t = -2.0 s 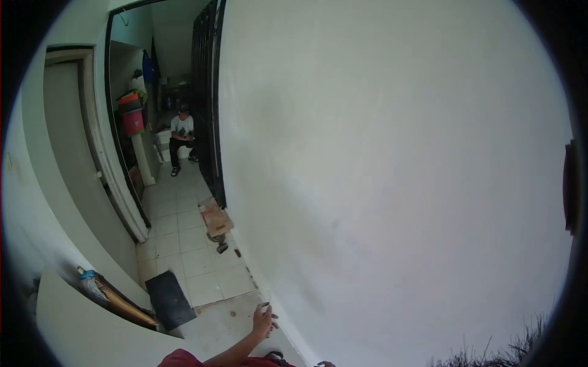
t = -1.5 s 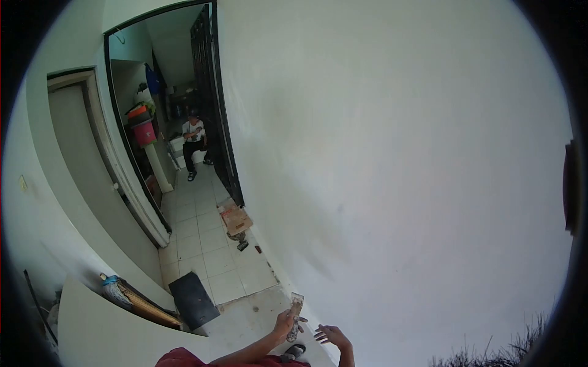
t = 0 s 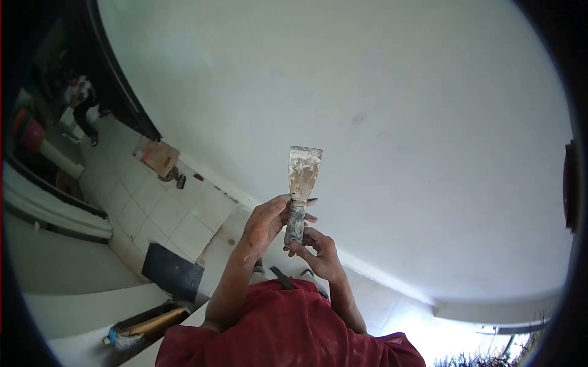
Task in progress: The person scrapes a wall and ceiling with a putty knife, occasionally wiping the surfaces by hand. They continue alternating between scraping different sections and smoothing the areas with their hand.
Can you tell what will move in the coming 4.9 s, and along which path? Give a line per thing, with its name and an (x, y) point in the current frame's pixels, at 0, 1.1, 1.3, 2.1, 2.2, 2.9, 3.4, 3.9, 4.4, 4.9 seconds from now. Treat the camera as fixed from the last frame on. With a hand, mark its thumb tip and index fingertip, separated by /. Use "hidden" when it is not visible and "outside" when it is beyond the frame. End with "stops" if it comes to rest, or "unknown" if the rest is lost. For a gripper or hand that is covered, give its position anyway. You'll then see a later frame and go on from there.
metal putty knife: (300, 195) (304, 204) (307, 206) (302, 205) (304, 204) (353, 302) (356, 287) (342, 240) stops
left hand: (279, 197)/(303, 193) (295, 200)/(298, 201) (296, 202)/(300, 205) (276, 204)/(279, 203) (273, 203)/(276, 203) (309, 234)/(310, 234) (296, 168)/(310, 176) (277, 180)/(286, 173) (292, 118)/(295, 93) (237, 59)/(230, 35)
right hand: (292, 245)/(291, 237) (295, 247)/(301, 233) (293, 246)/(294, 239) (290, 235)/(289, 234) (289, 232)/(290, 228) (326, 293)/(327, 290) (328, 281)/(329, 279) (316, 253)/(314, 252) stops

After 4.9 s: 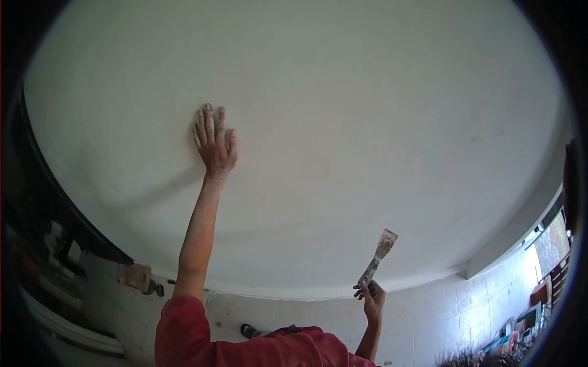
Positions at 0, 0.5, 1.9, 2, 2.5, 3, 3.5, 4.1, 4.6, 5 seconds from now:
metal putty knife: (378, 259) (376, 258) (378, 261) (374, 269) (387, 271) (436, 271) (516, 305) (519, 284) (524, 267) (512, 243)
left hand: (234, 130)/(222, 107) (200, 133)/(176, 117) (347, 42)/(362, 16) (314, 15)/outside outside outside unknown
right hand: (362, 283)/(360, 284) (363, 284)/(361, 285) (362, 285)/(365, 276) (359, 294)/(362, 284) (373, 291)/(375, 288) (428, 283)/(425, 284) (510, 309)/(509, 310) (516, 286)/(515, 285) (524, 268)/(522, 269) (514, 244)/(509, 246)

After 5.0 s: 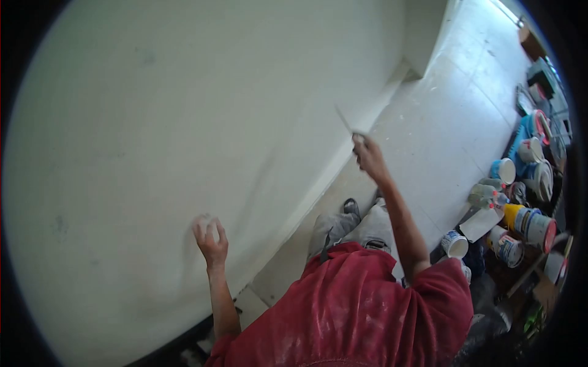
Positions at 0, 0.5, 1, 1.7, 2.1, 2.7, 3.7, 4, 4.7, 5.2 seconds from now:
metal putty knife: (351, 129) (294, 123) (286, 136) (259, 171) (262, 174) (261, 187) (195, 234) (191, 239) (201, 223) (203, 241)
left hand: (217, 223)/(214, 217) (168, 228)/(150, 224) (168, 231)/(149, 224) (166, 228)/(149, 224) (166, 228)/(150, 224) (168, 228)/(153, 222) (232, 276)/(231, 270) (233, 286)/(235, 279) (232, 282)/(233, 276) (234, 287)/(236, 280)
right hand: (353, 137)/(351, 135) (289, 139)/(295, 129) (279, 150)/(286, 141) (255, 182)/(261, 168) (260, 187)/(266, 173) (258, 201)/(265, 186) (208, 245)/(196, 228) (203, 252)/(192, 234) (215, 240)/(213, 231) (212, 252)/(213, 244)

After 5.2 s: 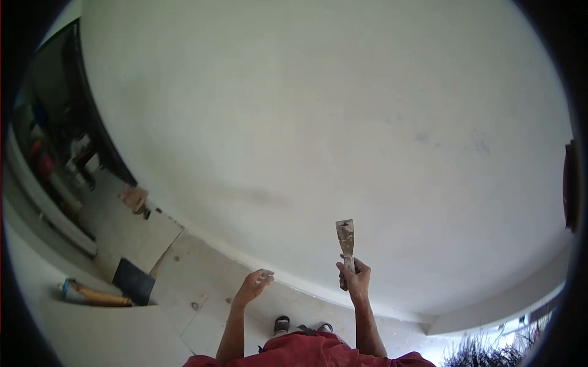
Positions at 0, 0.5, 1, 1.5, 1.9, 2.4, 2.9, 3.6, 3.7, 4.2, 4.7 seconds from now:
metal putty knife: (347, 253) (387, 233) (357, 171) (347, 158) (330, 288) (343, 323) (404, 332) (441, 324) (436, 323) (426, 339) (424, 361)
left hand: (273, 278)/(273, 274) (281, 279)/(284, 276) (263, 288)/(264, 286) (251, 284)/(252, 281) (257, 287)/(256, 287) (299, 282)/(291, 280) (406, 284)/(406, 277) (556, 190)/(568, 174) unknown
right hand: (340, 264)/(343, 261) (376, 241)/(379, 242) (347, 184)/(358, 182) (336, 172)/(347, 170) (325, 296)/(331, 295) (342, 331)/(347, 327) (401, 340)/(403, 335) (437, 330)/(438, 329) (432, 329)/(434, 327) (423, 344)/(423, 343) (420, 364)/(419, 365)

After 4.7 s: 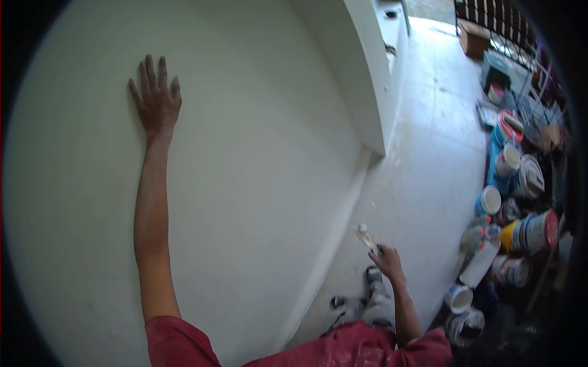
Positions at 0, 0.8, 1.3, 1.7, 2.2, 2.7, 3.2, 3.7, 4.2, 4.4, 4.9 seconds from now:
metal putty knife: (370, 243) (377, 223) (271, 214) (250, 243) (250, 235) (248, 236) (252, 248) (293, 147) (293, 141) (297, 143) (302, 150)
left hand: (173, 80)/(159, 58) (205, 279)/(195, 269) (149, 285)/(132, 283) (148, 286)/(131, 283) (148, 286)/(131, 284) (147, 287)/(131, 284) (144, 279)/(128, 285) (109, 206)/(88, 218) (115, 145)/(90, 144) (127, 173)/(109, 167) (214, 212)/(199, 217)
right hand: (370, 254)/(376, 247) (376, 231)/(383, 229) (266, 219)/(273, 219) (244, 248)/(252, 246) (244, 240)/(250, 243) (243, 241)/(248, 234) (246, 253)/(252, 252) (285, 152)/(290, 154) (289, 148)/(293, 149) (295, 150)/(299, 153) (304, 157)/(306, 157)

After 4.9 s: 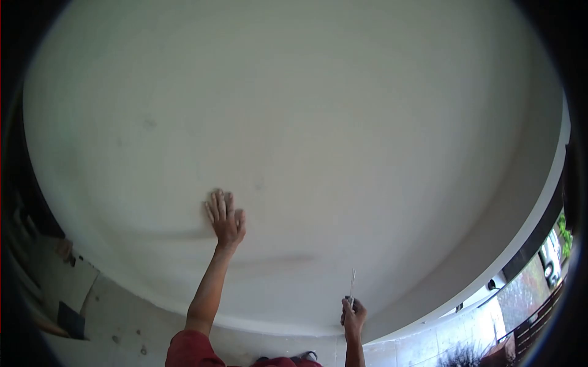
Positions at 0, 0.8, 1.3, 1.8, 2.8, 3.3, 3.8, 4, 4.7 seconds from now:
metal putty knife: (351, 295) (432, 157) (461, 54) (342, 10) (456, 30) (478, 228) (446, 311) (437, 327) (520, 262)
left hand: (242, 213)/(230, 195) (297, 59)/(281, 27) (292, 59)/(275, 30) (256, 97)/(227, 69) (213, 182)/(185, 168) unknown
right hand: (344, 300)/(344, 300) (425, 171)/(432, 158) (458, 65)/(459, 58) (338, 23)/(340, 19) (451, 41)/(455, 43) unknown

